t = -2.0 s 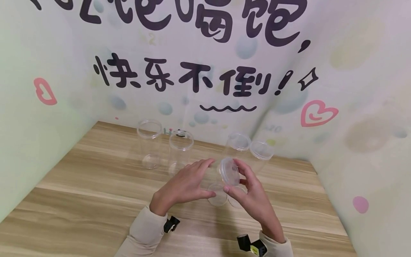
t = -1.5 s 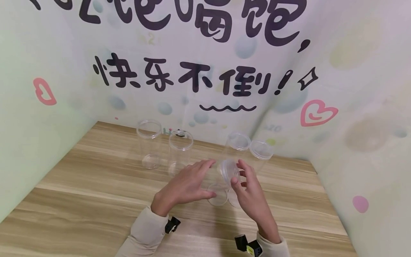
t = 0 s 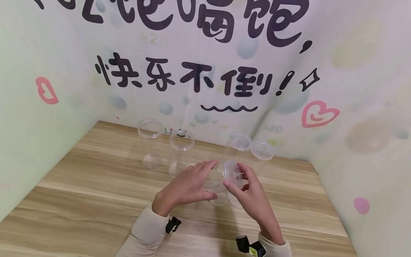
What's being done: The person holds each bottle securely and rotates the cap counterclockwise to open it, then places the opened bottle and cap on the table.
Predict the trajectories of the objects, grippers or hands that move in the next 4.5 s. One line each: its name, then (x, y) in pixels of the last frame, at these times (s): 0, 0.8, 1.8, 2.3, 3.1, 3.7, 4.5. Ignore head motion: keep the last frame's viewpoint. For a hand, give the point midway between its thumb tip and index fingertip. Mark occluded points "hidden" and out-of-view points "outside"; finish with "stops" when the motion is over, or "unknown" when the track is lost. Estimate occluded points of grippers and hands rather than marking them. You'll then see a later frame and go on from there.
right hand: (231, 172) (231, 178) (231, 181) (232, 171) (231, 169) (231, 170) (232, 174)

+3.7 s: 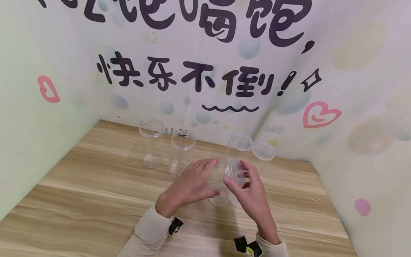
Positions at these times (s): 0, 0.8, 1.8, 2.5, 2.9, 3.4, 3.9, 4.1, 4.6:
translucent round screw lid: (235, 173) (236, 177) (237, 183) (235, 173) (237, 171) (237, 174) (239, 175) (244, 173) (249, 171)
left hand: (218, 176) (220, 180) (220, 186) (219, 179) (219, 176) (220, 178) (219, 179) (218, 179) (215, 177)
right hand: (232, 170) (233, 174) (233, 181) (237, 169) (236, 166) (232, 172) (235, 172) (239, 167) (245, 167)

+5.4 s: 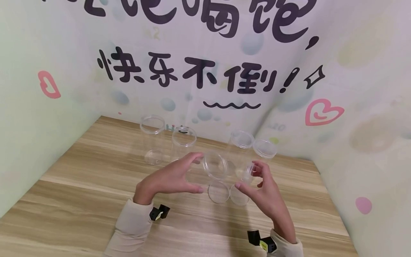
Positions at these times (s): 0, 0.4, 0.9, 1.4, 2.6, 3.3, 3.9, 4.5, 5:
clear plastic jar: (200, 170) (194, 166) (186, 167) (179, 171) (173, 165) stops
translucent round screw lid: (248, 175) (246, 185) (243, 193) (240, 201) (230, 211) stops
left hand: (203, 172) (197, 169) (189, 167) (182, 167) (169, 162) (161, 188) (190, 196) (216, 169) (226, 156)
right hand: (243, 172) (242, 180) (239, 190) (237, 202) (232, 212) (231, 213) (231, 209) (237, 196) (243, 182)

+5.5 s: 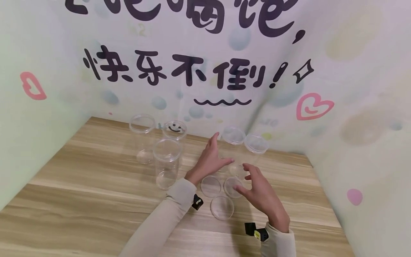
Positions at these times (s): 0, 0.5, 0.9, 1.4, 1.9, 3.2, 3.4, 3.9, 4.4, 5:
clear plastic jar: (227, 151) (227, 150) (227, 147) (223, 153) (217, 165) (213, 173) stops
translucent round screw lid: (234, 136) (233, 136) (234, 132) (232, 138) (228, 155) (226, 168) stops
left hand: (225, 145) (228, 144) (228, 140) (226, 146) (220, 163) (217, 172) stops
right hand: (238, 175) (238, 174) (237, 173) (243, 163) (237, 158) (221, 162) (221, 163) (222, 164) (221, 166) (228, 160)

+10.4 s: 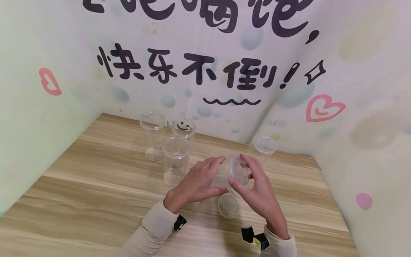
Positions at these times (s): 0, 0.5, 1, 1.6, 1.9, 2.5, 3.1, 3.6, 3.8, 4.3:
translucent round screw lid: (239, 171) (239, 171) (240, 171) (240, 171) (240, 172) (241, 173) (242, 174) (246, 172) (248, 172) (254, 171)
right hand: (234, 167) (234, 168) (239, 162) (236, 164) (236, 165) (235, 167) (237, 167) (241, 165) (244, 165) (248, 165)

